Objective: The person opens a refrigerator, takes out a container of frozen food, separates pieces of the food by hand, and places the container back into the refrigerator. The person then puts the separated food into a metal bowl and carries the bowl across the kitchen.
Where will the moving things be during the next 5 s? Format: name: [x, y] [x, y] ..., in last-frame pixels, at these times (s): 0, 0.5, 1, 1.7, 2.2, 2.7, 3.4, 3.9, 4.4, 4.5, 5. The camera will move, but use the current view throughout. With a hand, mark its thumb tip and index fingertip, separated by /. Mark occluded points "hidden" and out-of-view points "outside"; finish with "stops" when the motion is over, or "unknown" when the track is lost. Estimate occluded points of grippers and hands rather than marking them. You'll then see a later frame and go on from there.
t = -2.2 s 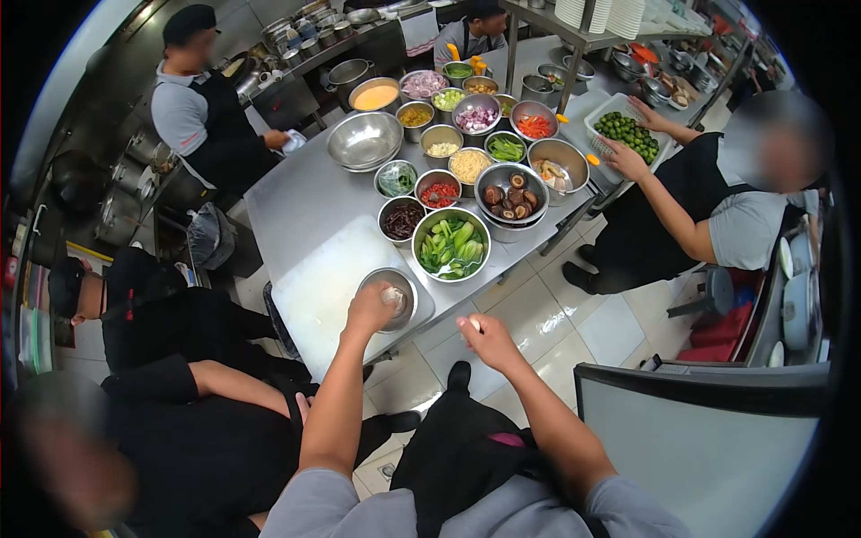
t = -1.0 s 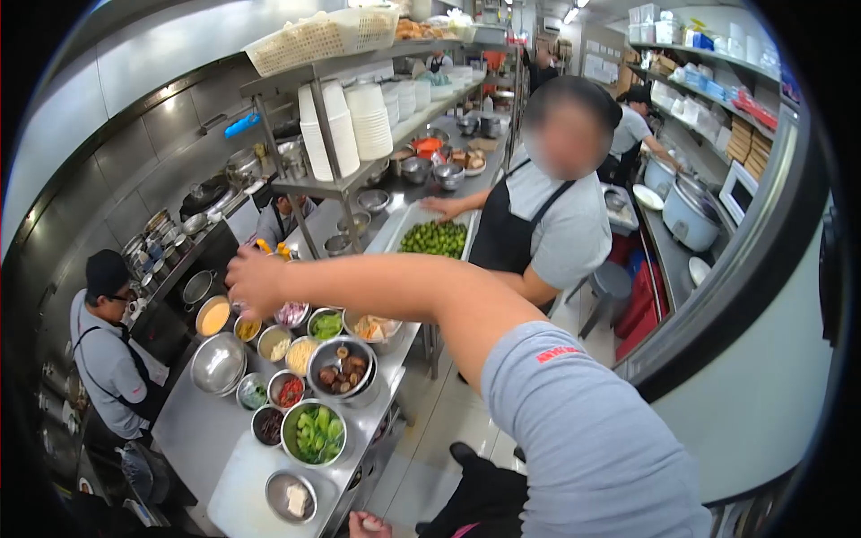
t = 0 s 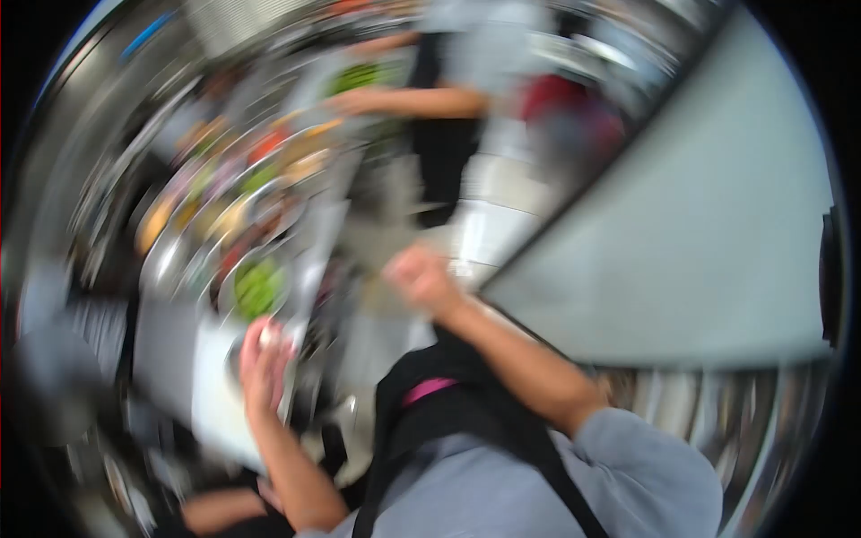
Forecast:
clear lidded container of frozen food: hidden [650, 488] [650, 488] [651, 483] [626, 498] [621, 503] [605, 484] [616, 507] [601, 492] [600, 491] [593, 485]
small white frozen food piece: [266, 336] [572, 415] [654, 486] hidden hidden hidden hidden hidden hidden hidden hidden
left hand: [276, 346]/[269, 324] [576, 425]/[580, 420] [655, 493]/[658, 489] [667, 465]/[656, 460] [614, 494]/[597, 491] [655, 478]/[649, 452] [648, 446]/[644, 430] [670, 464]/[667, 460] [659, 444]/[655, 437] [661, 444]/[655, 435] [598, 506]/[597, 473]
right hand: [394, 267]/[403, 267] [667, 495]/[663, 492] [659, 498]/[651, 492] [636, 481]/[637, 468] [643, 510]/[643, 481] unknown

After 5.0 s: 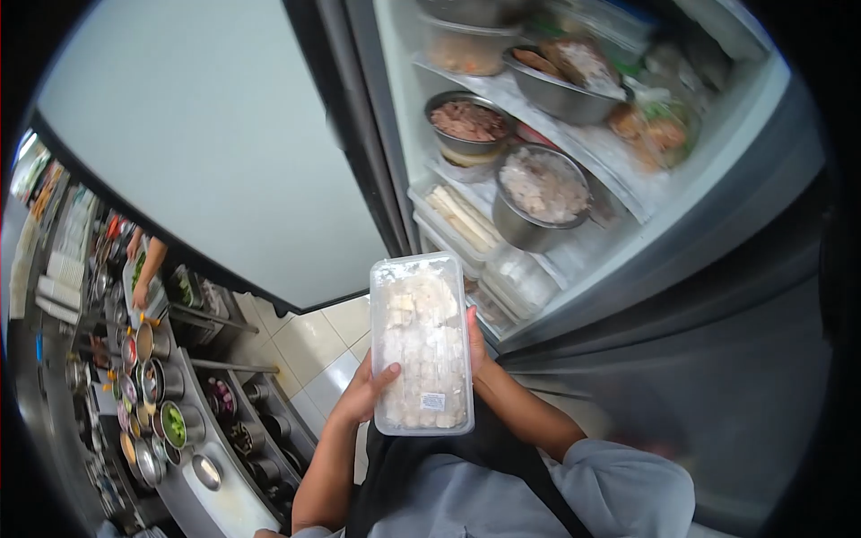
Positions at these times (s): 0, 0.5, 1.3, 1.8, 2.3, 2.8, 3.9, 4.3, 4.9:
small metal bowl: [206, 471] [206, 471] [206, 471] [206, 471] [206, 471] [206, 471] [212, 406] [174, 293] [230, 210]
clear lidded container of frozen food: [421, 344] [483, 330] [525, 280] [525, 280] hidden hidden hidden hidden hidden
refrigerator door: [215, 148] [215, 148] [218, 100] [203, 115] [238, 108] [451, 177] hidden hidden hidden
left hand: [400, 359]/[391, 336] [461, 318]/[469, 293] [153, 238]/[155, 233] [123, 270]/[146, 255] [284, 456]/[267, 396] [313, 355]/[307, 329] [227, 418]/[227, 419] [186, 317]/[183, 315] [275, 347]/[278, 352]
right hand: [479, 302]/[425, 300] [520, 327]/[500, 312] [543, 266]/[528, 262] [467, 304]/[459, 308] [432, 351]/[430, 346] [468, 363]/[464, 357] [274, 309]/[278, 309] [188, 284]/[182, 286] [241, 201]/[238, 209]

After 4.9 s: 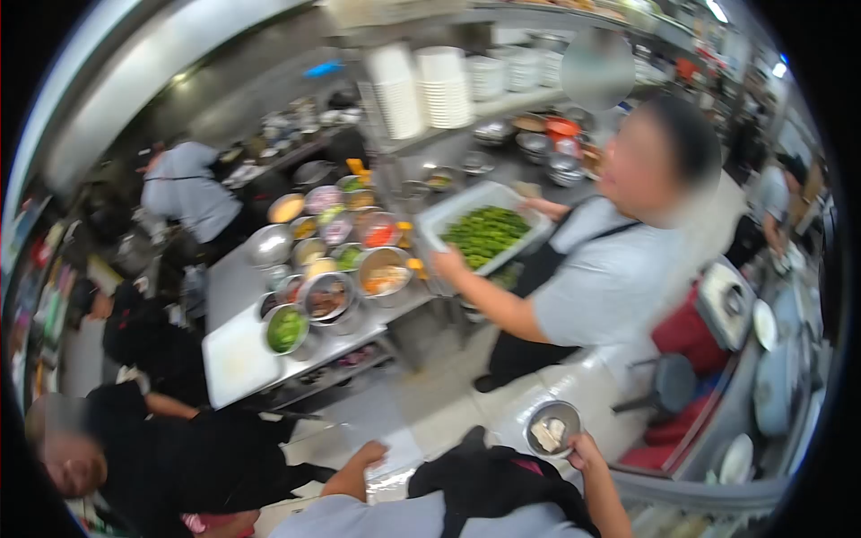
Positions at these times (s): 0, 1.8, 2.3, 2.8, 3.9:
small metal bowl: [553, 429] [689, 311] [683, 267] [656, 220] [683, 172]
right hand: [568, 435]/[562, 422] [686, 324]/[679, 317] [682, 282]/[671, 274] [659, 235]/[648, 227] [684, 190]/[682, 188]

